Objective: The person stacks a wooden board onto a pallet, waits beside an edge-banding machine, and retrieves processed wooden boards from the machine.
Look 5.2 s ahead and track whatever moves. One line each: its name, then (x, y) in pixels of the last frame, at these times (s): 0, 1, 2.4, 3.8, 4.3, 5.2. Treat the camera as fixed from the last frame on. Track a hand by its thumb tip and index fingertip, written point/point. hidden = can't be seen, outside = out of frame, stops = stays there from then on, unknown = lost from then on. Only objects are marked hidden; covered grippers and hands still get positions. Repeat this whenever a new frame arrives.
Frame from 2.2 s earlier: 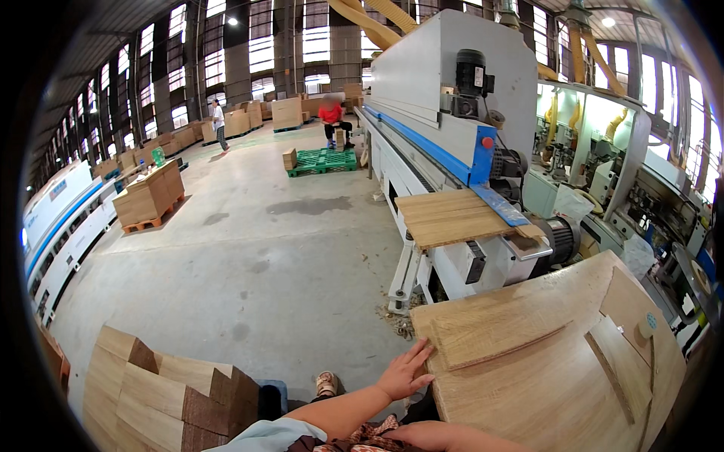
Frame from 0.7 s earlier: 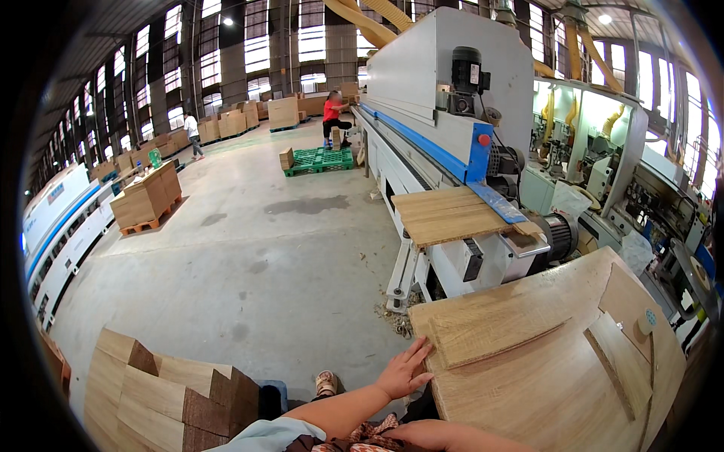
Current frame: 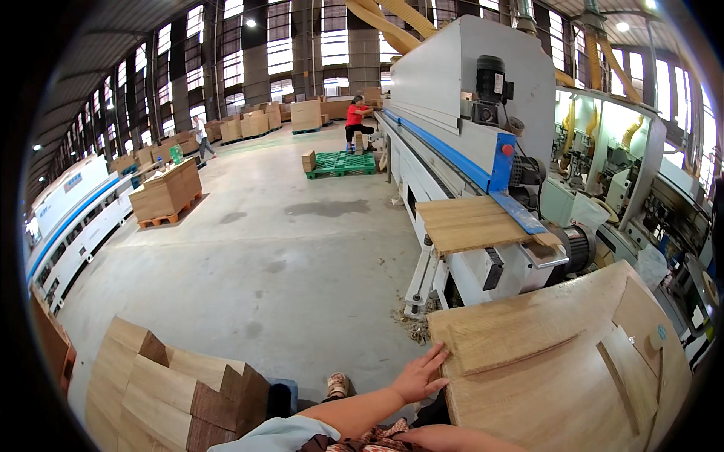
oak-veneer board: (482, 236) (482, 236) (528, 321) (528, 332) (528, 332) hidden
oak-veneer board: (457, 205) (457, 205) (457, 205) (464, 225) (504, 281) (523, 330)
left hand: (446, 381)/(445, 351) (419, 296)/(414, 285) (459, 342)/(459, 331) (427, 239)/(425, 232) (441, 313)/(433, 293) (464, 339)/(452, 320)

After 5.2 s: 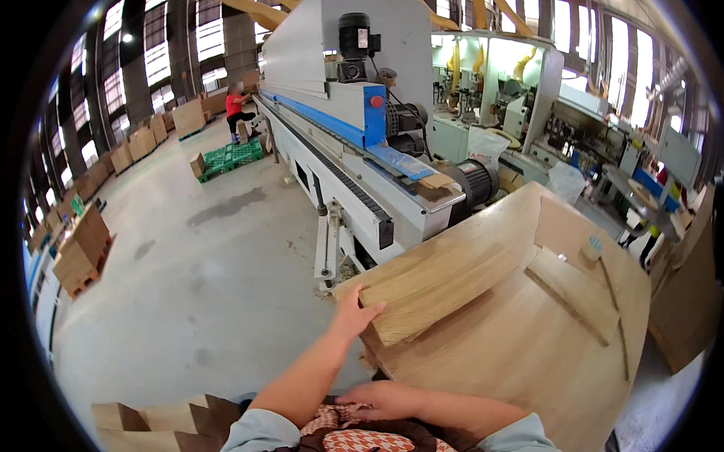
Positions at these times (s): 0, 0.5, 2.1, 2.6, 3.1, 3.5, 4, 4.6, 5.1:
stack of wooden boards: (439, 292) (479, 302) (411, 332) (411, 338) (413, 336) (413, 336) (450, 344) (459, 351) (463, 357)
left hand: (378, 303)/(361, 287) (410, 350)/(396, 334) (338, 383)/(315, 338) (333, 381)/(307, 337) (321, 388)/(303, 343) (305, 407)/(283, 366) (336, 411)/(319, 369) (353, 413)/(339, 371) (358, 418)/(335, 375)
right hand: (356, 416)/(341, 402) (478, 344)/(478, 335) (505, 313)/(498, 289) (486, 348)/(484, 325) (475, 358)/(479, 332) (460, 364)/(464, 328) (505, 382)/(512, 345) (420, 411)/(419, 352) (412, 417)/(418, 361)

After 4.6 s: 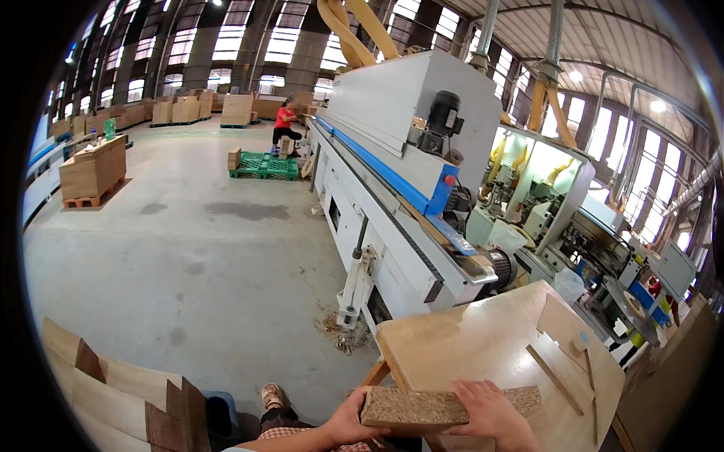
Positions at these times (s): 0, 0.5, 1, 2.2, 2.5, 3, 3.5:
stack of wooden boards: (447, 409) (448, 410) (449, 412) (449, 407) (461, 409) (474, 404) (463, 395)
left hand: (390, 428)/(381, 391) (386, 434)/(381, 392) (388, 434)/(380, 394) (371, 430)/(355, 394) (404, 428)/(409, 360) (407, 426)/(419, 380) (402, 429)/(402, 383)
right hand: (445, 433)/(456, 383) (443, 434)/(456, 389) (445, 433)/(458, 391) (447, 430)/(453, 390) (444, 431)/(449, 390) (444, 426)/(448, 387) (425, 421)/(422, 386)

